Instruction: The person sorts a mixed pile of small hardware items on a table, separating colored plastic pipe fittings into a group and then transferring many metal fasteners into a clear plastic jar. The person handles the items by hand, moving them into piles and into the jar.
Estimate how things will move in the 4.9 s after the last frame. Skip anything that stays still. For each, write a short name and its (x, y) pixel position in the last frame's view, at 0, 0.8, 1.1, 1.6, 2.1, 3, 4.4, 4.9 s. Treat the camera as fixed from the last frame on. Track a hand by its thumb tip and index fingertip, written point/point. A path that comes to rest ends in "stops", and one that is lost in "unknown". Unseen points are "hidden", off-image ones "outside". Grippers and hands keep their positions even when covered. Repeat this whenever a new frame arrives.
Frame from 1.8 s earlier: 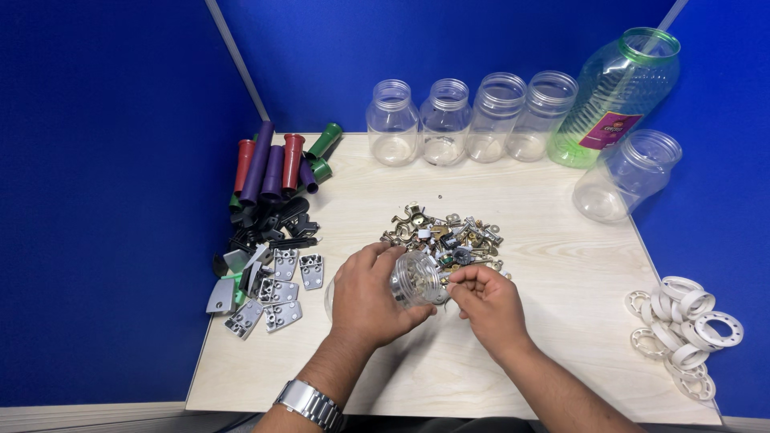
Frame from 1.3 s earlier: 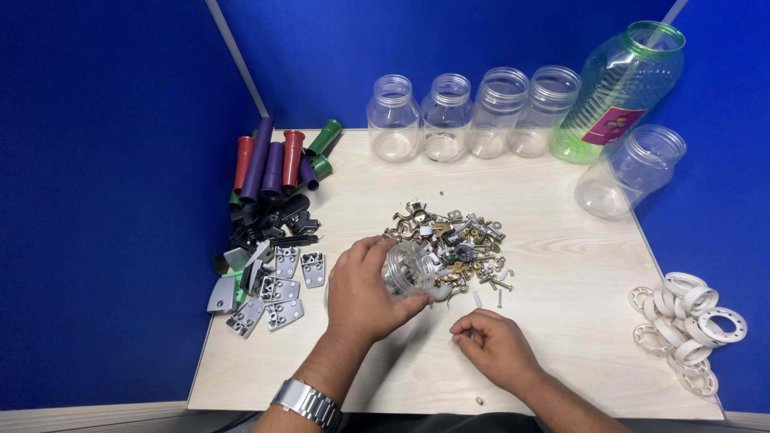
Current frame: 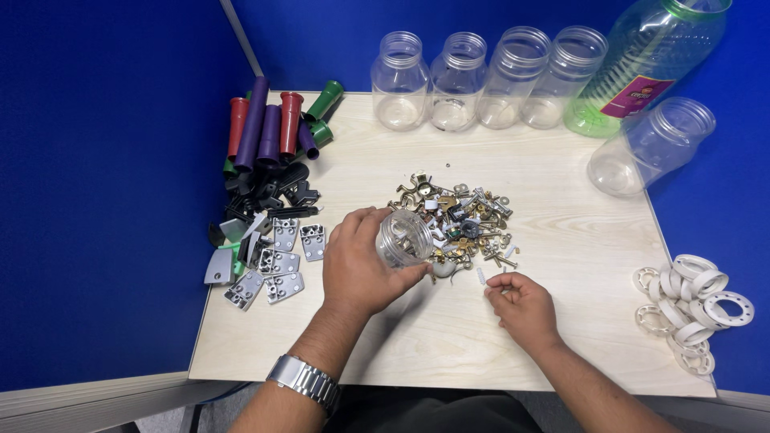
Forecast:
white plastic wall plug: hidden (505, 271) (503, 273) (497, 278) (497, 276) (430, 258) hidden hidden
left hand: (426, 269)/(387, 213) (428, 270)/(389, 213) (431, 273)/(390, 214) (428, 277)/(392, 216) (430, 274)/(394, 213) (425, 292)/(395, 224) (432, 286)/(401, 217) (436, 284)/(402, 219)
right hand: (488, 293)/(489, 288) (510, 284)/(514, 278) (509, 283)/(513, 279) (505, 285)/(507, 285) (505, 283)/(505, 283) (432, 259)/(433, 255) (474, 287)/(485, 274) (480, 285)/(487, 281)

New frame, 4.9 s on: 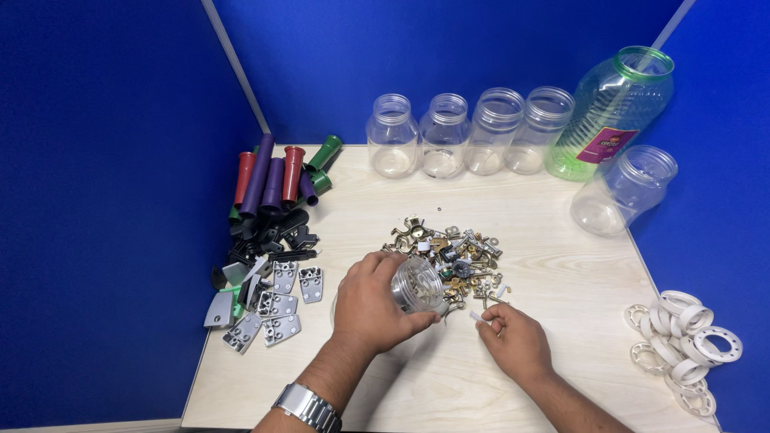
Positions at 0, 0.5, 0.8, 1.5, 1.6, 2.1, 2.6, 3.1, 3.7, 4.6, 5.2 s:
white plastic wall plug: (475, 316) (484, 319) (483, 320) (476, 309) (470, 304) (445, 292) (441, 291) hidden hidden hidden hidden
right hand: (480, 325)/(487, 320) (494, 322)/(493, 322) (494, 323)/(493, 322) (482, 315)/(475, 314) (475, 309)/(468, 308) (452, 291)/(447, 293) (450, 291)/(444, 289) (474, 322)/(477, 317) (465, 326)/(466, 309) (464, 322)/(471, 315) (478, 321)/(487, 326)

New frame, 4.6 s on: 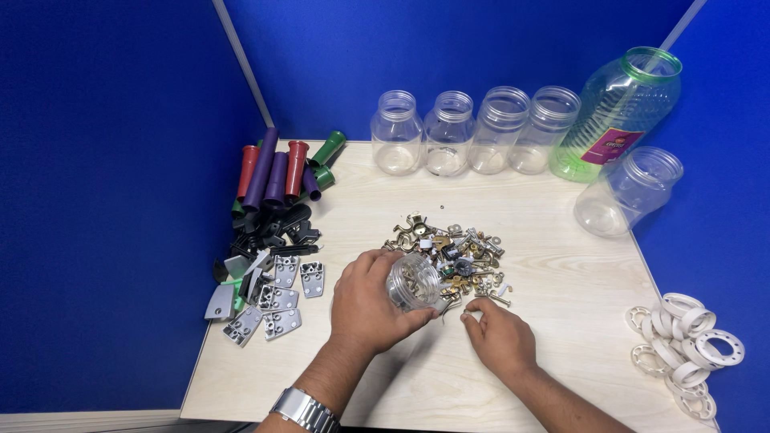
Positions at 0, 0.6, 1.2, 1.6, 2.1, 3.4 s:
right hand: (465, 319)/(472, 313) (478, 319)/(488, 324) (472, 330)/(481, 330) (469, 314)/(477, 316) (440, 288)/(446, 287) (473, 318)/(479, 287)

